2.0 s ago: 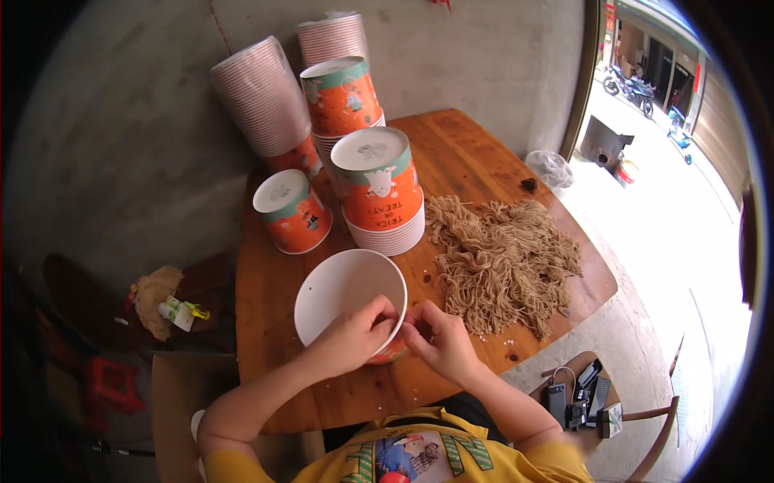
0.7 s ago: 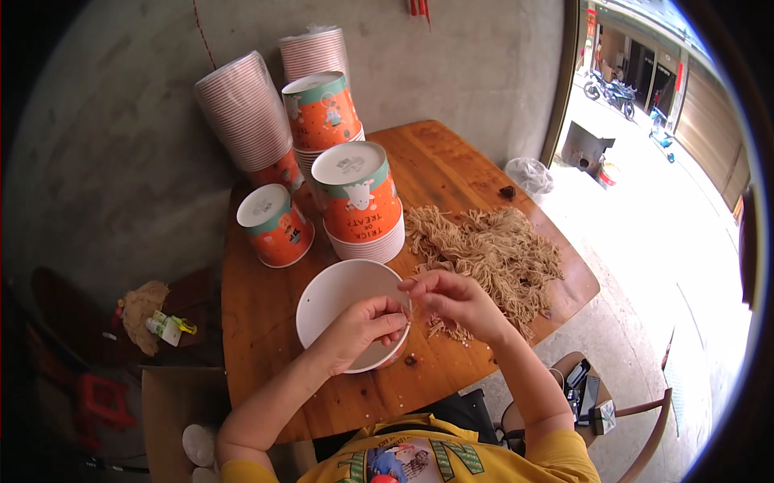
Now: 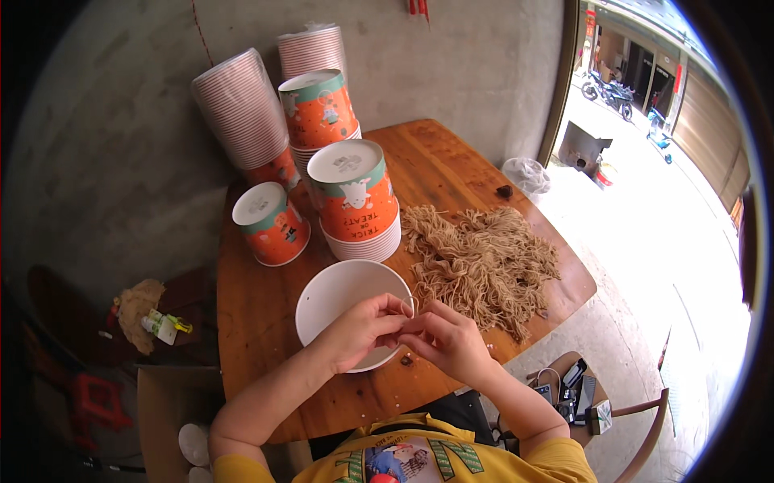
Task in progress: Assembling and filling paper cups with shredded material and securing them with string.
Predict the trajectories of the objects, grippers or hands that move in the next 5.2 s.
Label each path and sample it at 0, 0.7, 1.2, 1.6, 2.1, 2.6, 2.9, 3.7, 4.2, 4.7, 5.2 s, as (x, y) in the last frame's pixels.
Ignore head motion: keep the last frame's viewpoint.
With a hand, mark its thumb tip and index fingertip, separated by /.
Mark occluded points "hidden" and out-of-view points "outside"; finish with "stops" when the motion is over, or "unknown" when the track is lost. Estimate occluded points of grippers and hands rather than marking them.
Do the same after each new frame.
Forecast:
orange Halloween paper cup: (353, 314) (353, 313) (353, 312) (355, 311) (353, 312) (354, 312) (354, 312) (355, 312) (356, 310) (358, 306) (335, 312)
piece of jute string: (410, 315) (406, 320) (406, 319) (410, 315) (413, 315) (410, 314) (411, 319) (417, 311) (412, 323) (376, 341) (344, 321)
left hand: (405, 314)/(410, 313) (402, 328)/(400, 307) (395, 322)/(394, 314) (402, 321)/(397, 313) (404, 323)/(398, 309) (407, 320)/(397, 309) (407, 322)/(399, 309) (402, 321)/(395, 310) (403, 323)/(396, 316) (363, 365)/(351, 357) (345, 348)/(333, 341)
right hand: (406, 338)/(413, 333) (411, 322)/(418, 318) (411, 325)/(418, 319) (412, 325)/(420, 323) (416, 323)/(424, 317) (421, 327)/(418, 319) (422, 321)/(424, 314) (426, 323)/(424, 306) (426, 327)/(428, 318) (400, 304)/(393, 298) (348, 302)/(351, 297)

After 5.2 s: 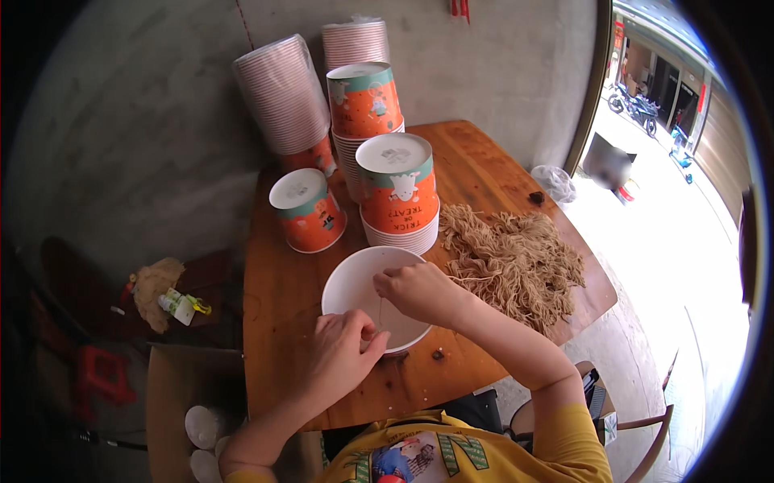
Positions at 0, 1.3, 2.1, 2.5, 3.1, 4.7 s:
orange Halloween paper cup: (376, 302) (368, 295) (366, 294) (388, 302) (358, 295) (367, 288)
piece of jute string: (381, 312) (378, 290) (380, 298) (381, 270) (412, 266) (407, 276)
left hand: (384, 338)/(372, 330) (377, 317)/(369, 323) (377, 348)/(378, 331) (343, 338)/(348, 331) (312, 284)/(321, 279) (413, 309)/(405, 305)
right hand: (388, 292)/(391, 288) (387, 271)/(387, 263) (385, 275)/(387, 267) (390, 247)/(386, 252) (508, 250)/(499, 253) (423, 313)/(423, 315)

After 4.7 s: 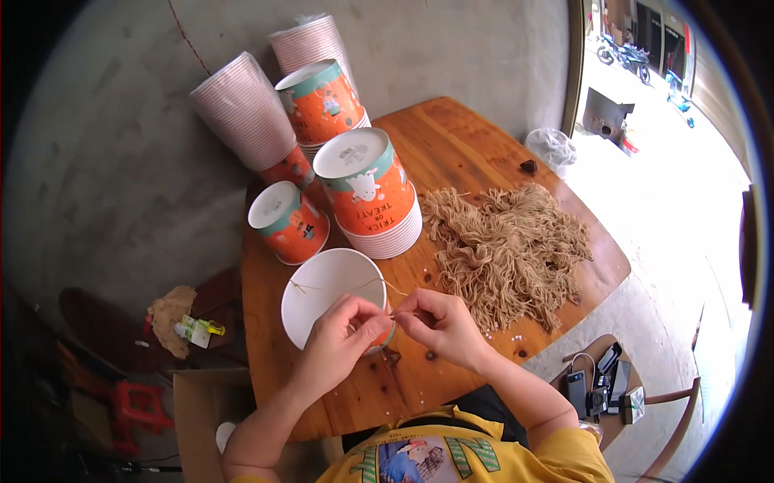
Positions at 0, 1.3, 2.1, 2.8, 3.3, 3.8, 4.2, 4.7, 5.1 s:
piece of jute string: (377, 281) (366, 272) (377, 281) (369, 291) (364, 277) (385, 286) (383, 300) (388, 297) (392, 298)
left hand: (385, 316)/(379, 312) (356, 329)/(359, 307) (377, 324)/(378, 325) (384, 294)/(386, 294) (387, 299)/(393, 303) (389, 294)/(395, 295) (387, 294)/(390, 292) (388, 302)/(388, 289) (390, 304)/(393, 287)
right hand: (401, 317)/(402, 318) (375, 324)/(385, 320) (390, 332)/(398, 326) (385, 293)/(378, 288) (386, 275)/(381, 269) (406, 310)/(407, 302) (392, 321)/(396, 311) (401, 307)/(402, 295) (408, 302)/(411, 295)

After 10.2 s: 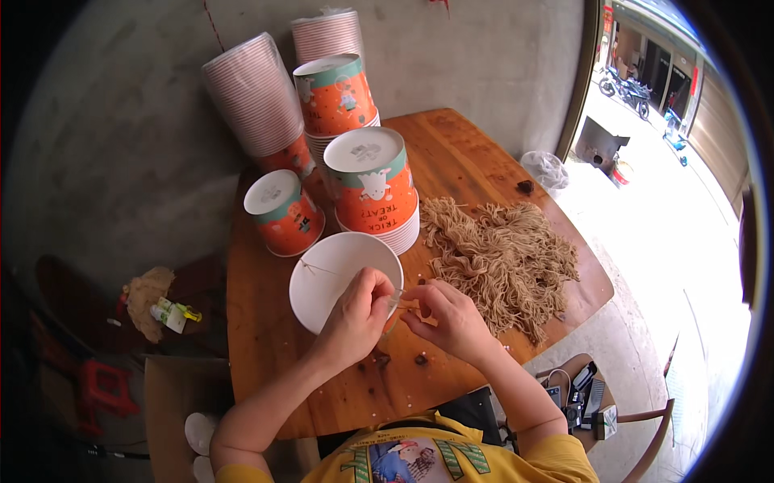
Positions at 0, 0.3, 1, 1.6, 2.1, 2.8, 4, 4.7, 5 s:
orange Halloween paper cup: (345, 285) (349, 286) (361, 280) (364, 280) (366, 278) (363, 292) (283, 272) (289, 203) (295, 250)
orange Halloween paper cup: (284, 213) (284, 213) (284, 213) (284, 213) (284, 213) (284, 213) (284, 213) (284, 213) (305, 298)
piece of jute string: (398, 299) (400, 303) (414, 290) (412, 298) (413, 300) (371, 314) hidden hidden hidden
left hand: (382, 298)/(383, 289) (383, 298)/(382, 290) (391, 304)/(394, 293) (389, 304)/(393, 293) (389, 305)/(393, 294) (363, 338)/(355, 332) (239, 222)/(243, 218) (278, 205)/(249, 172) (283, 268)/(248, 217)
right hand: (413, 314)/(413, 303) (413, 317)/(415, 305) (422, 324)/(426, 314) (420, 322)/(420, 315) (422, 324)/(422, 316) (375, 305)/(371, 296) (303, 303)/(287, 241) (277, 178)/(273, 155) (358, 172)/(369, 121)

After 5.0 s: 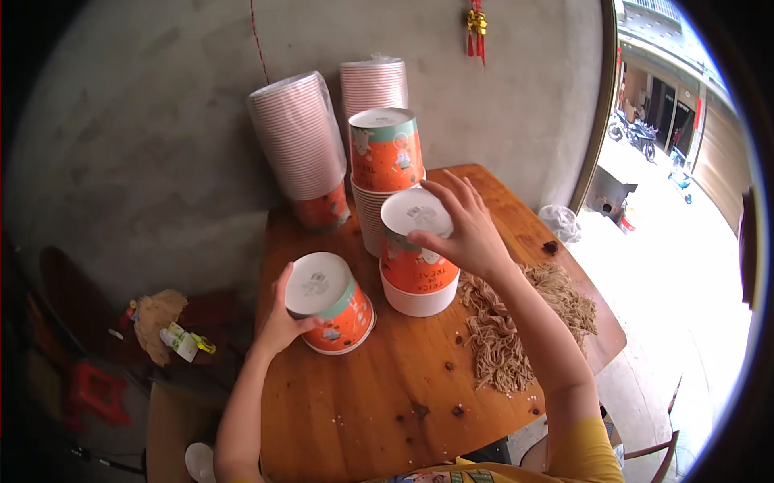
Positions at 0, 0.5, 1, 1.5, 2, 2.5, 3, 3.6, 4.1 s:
orange Halloween paper cup: (343, 350) (351, 365) hidden hidden hidden hidden hidden hidden hidden
orange Halloween paper cup: (418, 242) (421, 236) (458, 166) (418, 348) (401, 349) (401, 349) (401, 349) (397, 351) (391, 350)
piece of jute string: hidden hidden hidden hidden hidden (439, 429) (510, 409) (516, 403) (502, 388)
left hand: (322, 320)/(287, 264) (343, 345)/(299, 295) (375, 323)/(342, 276) (419, 386)/(414, 364) (452, 419)/(453, 380) (416, 439)/(420, 433) (422, 439)/(429, 431) (419, 390)/(426, 367) (414, 395)/(418, 371)
right hand: (413, 236)/(426, 186) (412, 225)/(409, 216) (475, 182)/(475, 158) (520, 333)/(516, 323) (483, 392)/(484, 387) (473, 421)/(470, 415) (442, 438)/(438, 421) (460, 393)/(463, 391) (431, 387)/(444, 384)

